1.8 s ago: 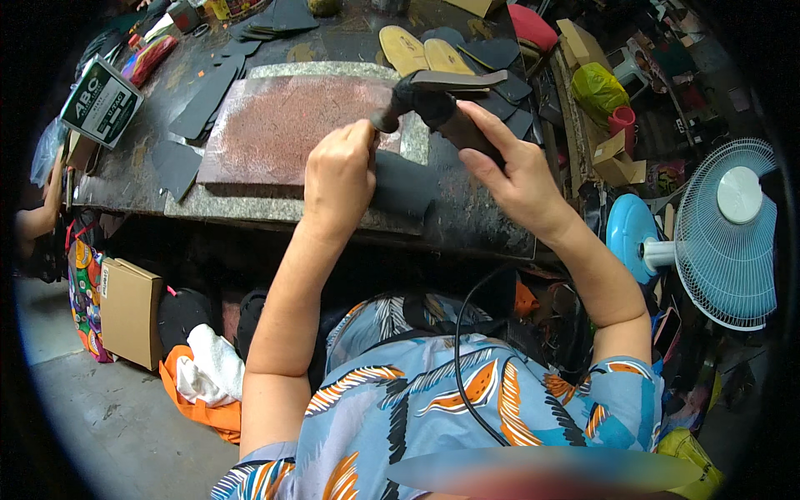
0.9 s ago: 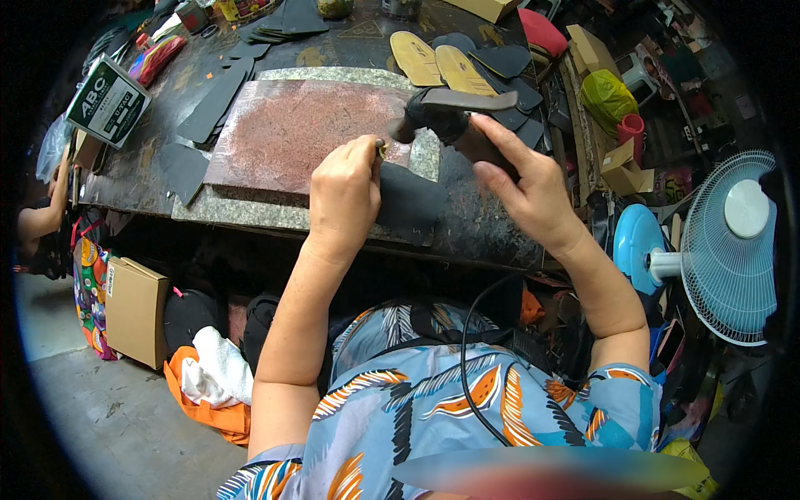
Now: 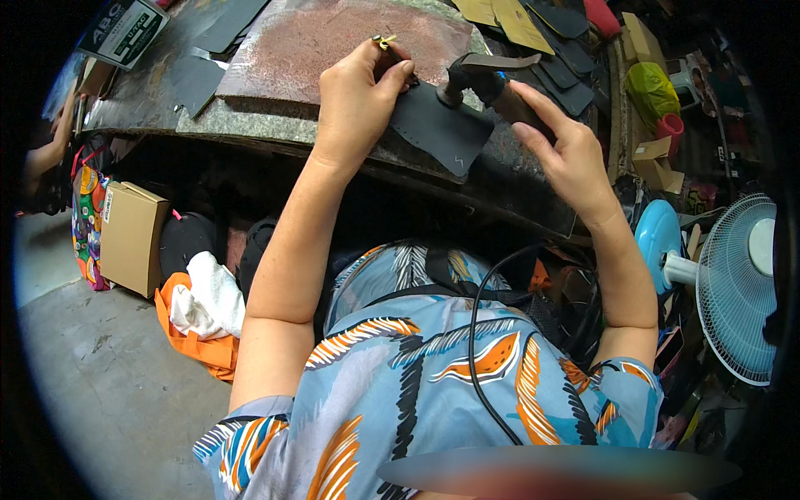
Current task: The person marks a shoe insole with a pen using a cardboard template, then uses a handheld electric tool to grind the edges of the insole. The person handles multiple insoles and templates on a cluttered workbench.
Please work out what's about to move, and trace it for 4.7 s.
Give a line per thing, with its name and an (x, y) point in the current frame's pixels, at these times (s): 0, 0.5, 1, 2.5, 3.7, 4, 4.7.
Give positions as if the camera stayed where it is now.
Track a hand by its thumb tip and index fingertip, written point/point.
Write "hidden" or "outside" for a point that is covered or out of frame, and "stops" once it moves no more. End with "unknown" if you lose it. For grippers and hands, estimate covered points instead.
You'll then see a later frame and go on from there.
wooden-handled hammer: (498, 92) (532, 71) (506, 94) (550, 76) (550, 79) (516, 95) (560, 75)
small metal punch with yellow top: (391, 51) (409, 57) (398, 54) (457, 60) (442, 51) (416, 44) (473, 56)
black insole with yellow underside: (438, 125) (442, 120) (441, 125) (455, 117) (452, 113) (449, 115) (464, 112)
left hand: (409, 64)/(405, 59) (422, 66)/(418, 56) (418, 65)/(416, 57) (446, 69)/(444, 65) (449, 64)/(442, 58) (435, 56)/(434, 51) (463, 65)/(459, 60)
right hand: (518, 125)/(515, 82) (536, 119)/(541, 68) (524, 127)/(522, 82) (563, 115)/(571, 62) (551, 121)/(558, 74) (527, 127)/(529, 82) (571, 115)/(580, 65)

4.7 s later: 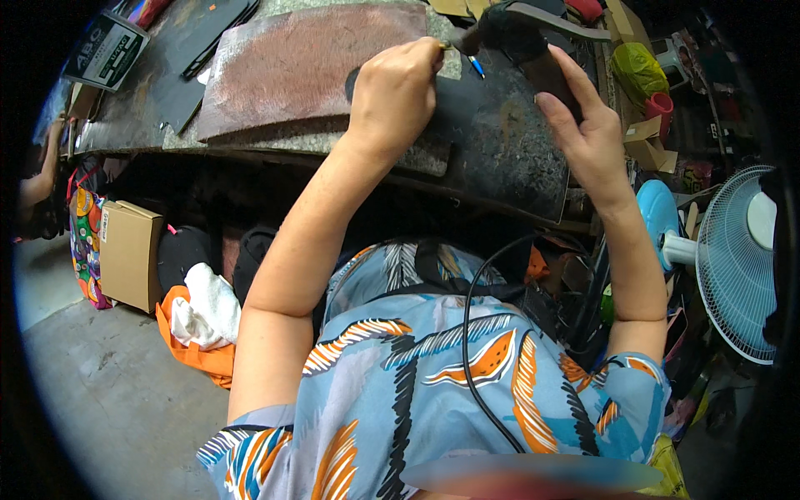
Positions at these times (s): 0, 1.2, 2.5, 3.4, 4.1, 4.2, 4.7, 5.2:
wooden-handled hammer: (531, 57) (483, 73) (512, 44) (517, 130) (530, 137) stops
small metal punch with yellow top: (442, 49) (367, 42) (426, 42) (390, 39) (228, 94) (228, 95) (160, 148) (149, 125)
black insole with yellow underside: (440, 105) (403, 106) (423, 95) (429, 102) (406, 0) outside outside outside
left hand: (434, 59)/(429, 54) (385, 47)/(384, 44) (427, 53)/(415, 48) (408, 51)/(404, 49) (244, 80)/(231, 80) (241, 84)/(231, 84) (156, 144)/(160, 139) (151, 118)/(151, 118)
right hand: (546, 98)/(550, 46) (492, 83)/(476, 85) (532, 74)/(537, 17) (534, 144)/(519, 106) outside outside (349, 25)/(347, 4) (341, 31)/(344, 8)

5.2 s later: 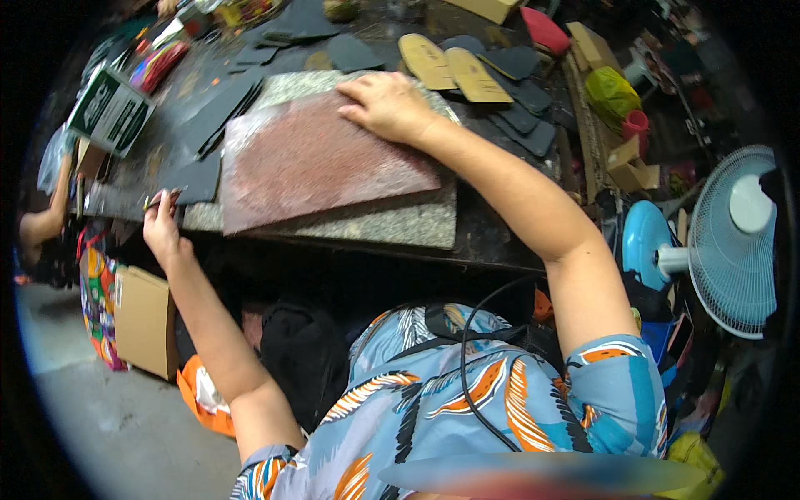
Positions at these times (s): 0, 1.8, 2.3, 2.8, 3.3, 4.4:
small metal punch with yellow top: (162, 199) (300, 132) (298, 138) (300, 138) (299, 136) (303, 132)
black insole: (179, 175) (509, 60) (513, 65) (506, 59) (545, 49) (520, 52)
left hand: (165, 192)/(164, 191) (314, 133)/(315, 129) (313, 139)/(313, 135) (312, 141)/(313, 138) (314, 137)/(316, 134) (318, 134)/(318, 130)
right hand: (340, 113)/(339, 88) (510, 87)/(524, 74) (513, 94)/(526, 81) (513, 87)/(524, 70) (560, 63)/(559, 47) (510, 60)/(515, 59)

